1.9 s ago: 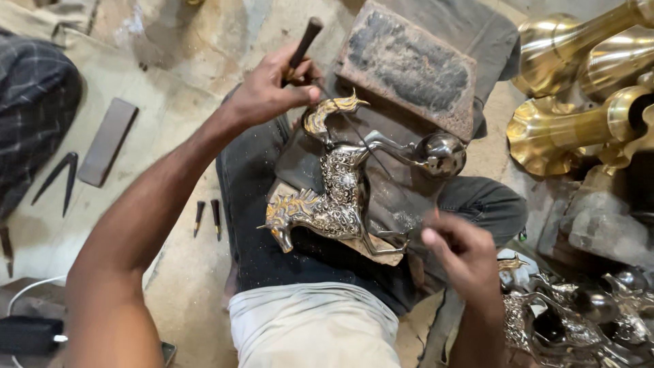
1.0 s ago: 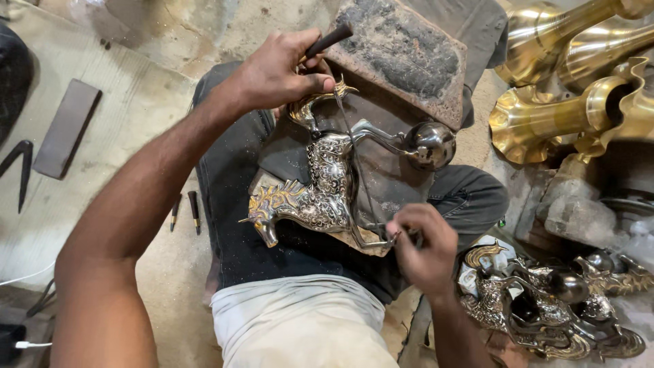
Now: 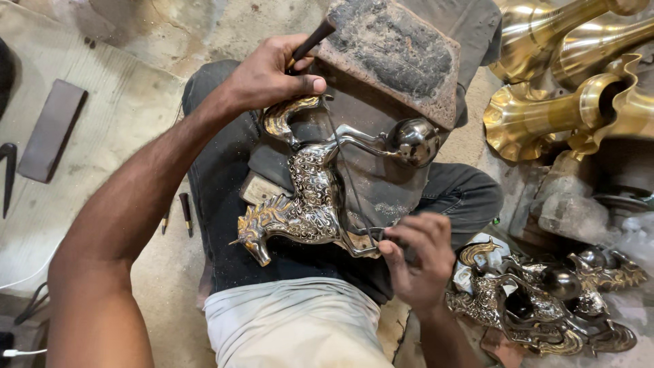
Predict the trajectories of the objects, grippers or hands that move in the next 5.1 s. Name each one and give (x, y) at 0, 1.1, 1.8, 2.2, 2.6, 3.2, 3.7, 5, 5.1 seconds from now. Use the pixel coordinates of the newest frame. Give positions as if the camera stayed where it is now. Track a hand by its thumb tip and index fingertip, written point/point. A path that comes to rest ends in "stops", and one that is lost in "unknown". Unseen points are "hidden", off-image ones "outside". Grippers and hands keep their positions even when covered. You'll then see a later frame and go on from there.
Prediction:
engraved metal horse figurine: (315, 182) (322, 160) (327, 166) (339, 171) (326, 160) (316, 162) stops
dark metal chisel: (305, 48) (266, 28) (228, 51) (211, 61) (196, 70) (318, 171) (343, 210) (339, 190) (342, 190)
wooden mallet stick: hidden hidden (394, 259) (394, 259) (394, 259) (434, 203) (471, 151) (407, 160) (421, 143)
black cord with orange ends: (345, 172) (361, 125) (357, 125) (357, 130) (352, 133) (347, 131) stops
left hand: (347, 86)/(311, 64) (348, 41)/(301, 23) (309, 100)/(333, 72) (315, 101)/(317, 76) (240, 69)/(222, 62) (313, 203)/(325, 171) (321, 218)/(355, 195) (327, 205)/(346, 174) (327, 206)/(346, 173)
right hand: (374, 242)/(390, 230) (424, 149)/(435, 141) (402, 170)/(420, 166) (398, 179)/(411, 174) (412, 191)/(415, 180) (391, 212)/(396, 204) (441, 228)/(463, 201) (439, 230)/(465, 190) (444, 226)/(465, 186)

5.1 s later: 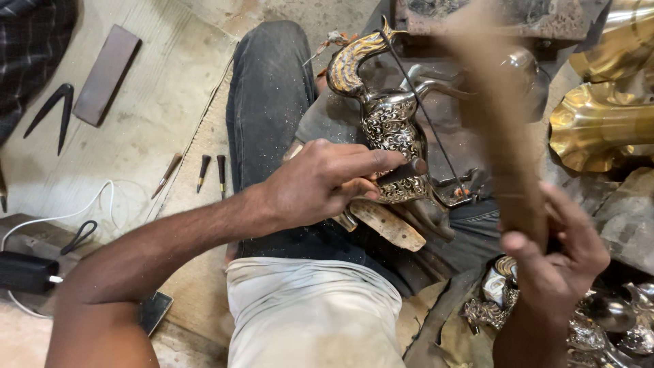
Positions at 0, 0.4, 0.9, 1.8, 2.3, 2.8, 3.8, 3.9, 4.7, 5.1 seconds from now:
dark metal chisel: (396, 175) (394, 183) (412, 177) (418, 170) (407, 146) (401, 154) (404, 150) (399, 155) (403, 150) (405, 147)
wooden mallet stick: (501, 133) (444, 169) (608, 150) (538, 136) (492, 136) (450, 123) (559, 71) (443, 127) (454, 124) (603, 74)
left hand: (375, 189)/(406, 156) (372, 186)/(400, 166) (370, 176)/(417, 162) (393, 180)/(428, 150) (392, 169)/(413, 125) (389, 171)/(410, 126) (389, 174)/(410, 131) (391, 177)/(413, 133) (392, 176)/(413, 129) (393, 176)/(415, 127)
right hand: (507, 232)/(542, 190) (485, 243)/(503, 195) (546, 249)/(582, 207) (540, 243)/(578, 201) (529, 228)/(568, 179) (543, 186)/(552, 127) (552, 179)/(573, 111) (511, 206)/(510, 144) (522, 204)/(521, 149) (562, 192)/(577, 137)

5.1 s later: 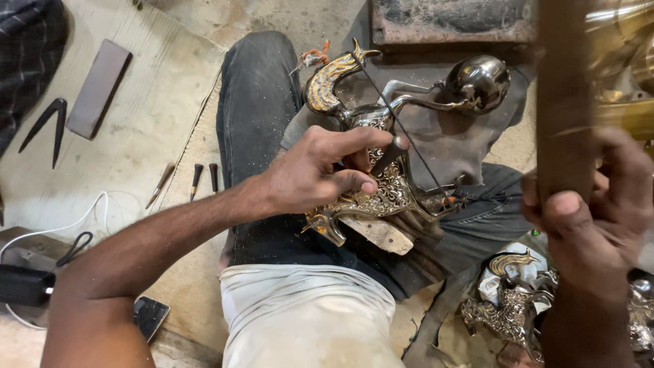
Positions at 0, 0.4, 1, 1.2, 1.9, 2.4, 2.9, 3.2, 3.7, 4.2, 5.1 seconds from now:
dark metal chisel: (386, 159) (387, 161) (390, 160) (387, 164) (391, 162) (392, 162) (391, 165) (393, 166) (384, 160) (401, 170) (400, 166)
wooden mallet stick: (564, 92) (436, 132) (445, 124) (427, 134) (572, 99) (477, 103) (443, 133) (462, 119) (451, 142) (499, 127) (461, 120)
left hand: (375, 188)/(395, 139) (374, 188)/(396, 145) (376, 189)/(396, 141) (376, 189)/(398, 142) (378, 191)/(403, 137) (377, 190)/(402, 140) (377, 189)/(403, 140) (375, 188)/(403, 140) (377, 177)/(398, 135) (385, 192)/(408, 146) (383, 189)/(409, 145)
right hand: (534, 201)/(548, 148) (506, 205)/(513, 148) (525, 208)/(534, 157) (524, 212)/(537, 169) (545, 198)/(556, 151) (544, 207)/(561, 155) (514, 222)/(524, 165) (522, 223)/(535, 167) (528, 233)/(545, 180) (549, 228)/(592, 185) (543, 225)/(556, 171)

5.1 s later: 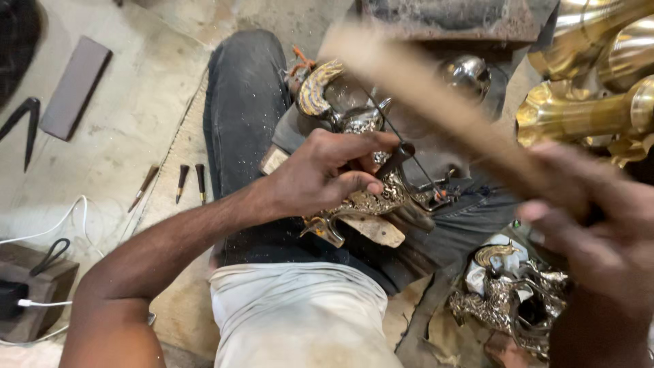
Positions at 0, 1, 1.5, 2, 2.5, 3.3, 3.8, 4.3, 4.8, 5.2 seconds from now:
dark metal chisel: (392, 163) (383, 171) (388, 165) (389, 165) (391, 165) (393, 166) (393, 165) (391, 171) (393, 170) (377, 156)
wooden mallet stick: (450, 118) (420, 142) (497, 110) (592, 108) (576, 117) (477, 122) (451, 145) (442, 152) (489, 148) (518, 119)
left hand: (377, 185)/(401, 142) (370, 186)/(397, 146) (371, 186)/(399, 146) (366, 182)/(396, 144) (370, 184)/(401, 146) (374, 186)/(402, 144) (375, 185)/(398, 144) (377, 189)/(402, 149) (377, 192)/(401, 150) (373, 182)/(382, 132)
right hand: (527, 217)/(539, 166) (531, 221)/(553, 172) (527, 225)/(550, 170) (524, 219)/(534, 158) (541, 220)/(563, 173) (529, 230)/(543, 176) (523, 234)/(534, 183) (540, 230)/(571, 188) (542, 242)/(561, 192) (547, 233)/(592, 195)

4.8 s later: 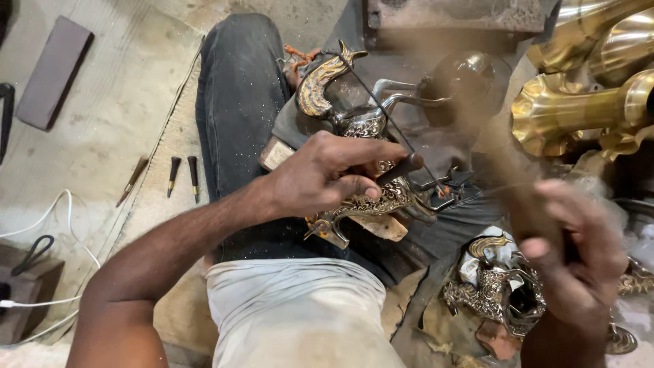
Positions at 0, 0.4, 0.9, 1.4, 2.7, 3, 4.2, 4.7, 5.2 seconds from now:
dark metal chisel: (398, 171) (381, 157) (372, 149) (405, 163) (404, 164) (404, 165) (387, 155) (397, 163) (420, 219)
wooden mallet stick: (490, 148) (518, 119) (462, 128) (524, 110) (487, 156) (460, 144) (460, 147) (616, 239) (567, 252)
left hand: (381, 192)/(406, 151) (376, 183)/(387, 132) (370, 174)/(386, 126) (386, 182)/(413, 141) (382, 179)/(410, 142) (384, 181)/(412, 144) (376, 165)/(395, 130) (386, 197)/(408, 153) (398, 227)/(447, 211)
right hand: (542, 242)/(560, 192) (545, 231)/(587, 195) (524, 228)/(556, 173) (539, 224)/(583, 183) (525, 234)/(557, 185) (514, 239)/(548, 192) (519, 232)/(563, 172) (546, 262)/(603, 225) (481, 237)/(510, 240)

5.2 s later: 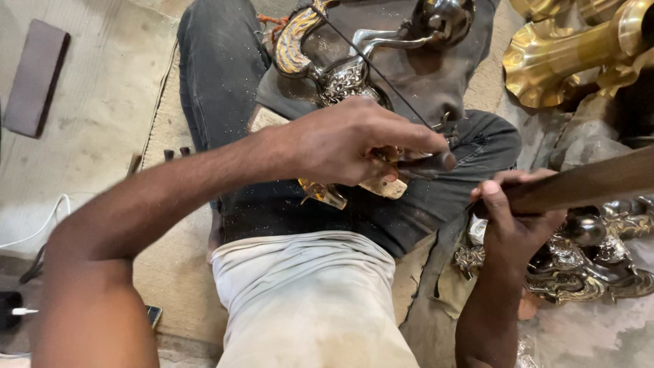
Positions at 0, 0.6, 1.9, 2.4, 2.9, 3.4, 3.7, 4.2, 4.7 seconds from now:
dark metal chisel: (419, 165) (424, 174) (421, 169) (427, 168) (413, 159) (407, 158) (425, 168) (414, 165) (431, 168)
wooden mallet stick: (582, 184) (583, 175) (580, 176) (571, 176) (481, 155) (468, 160) (586, 195) (478, 165) (589, 195)
left hand: (397, 179)/(445, 149) (395, 181)/(455, 158) (391, 179)/(444, 151) (398, 179)/(451, 147) (396, 178)/(452, 147) (396, 175)/(450, 148) (396, 179)/(452, 149) (397, 172)/(454, 146) (400, 175)/(459, 147)
right hand: (489, 185)/(520, 183) (492, 178)/(508, 185) (485, 171)/(499, 173) (497, 169)/(520, 167) (495, 172)/(506, 162) (496, 175)/(521, 165) (505, 171)/(541, 170) (489, 163)/(518, 159) (510, 169)/(524, 171)

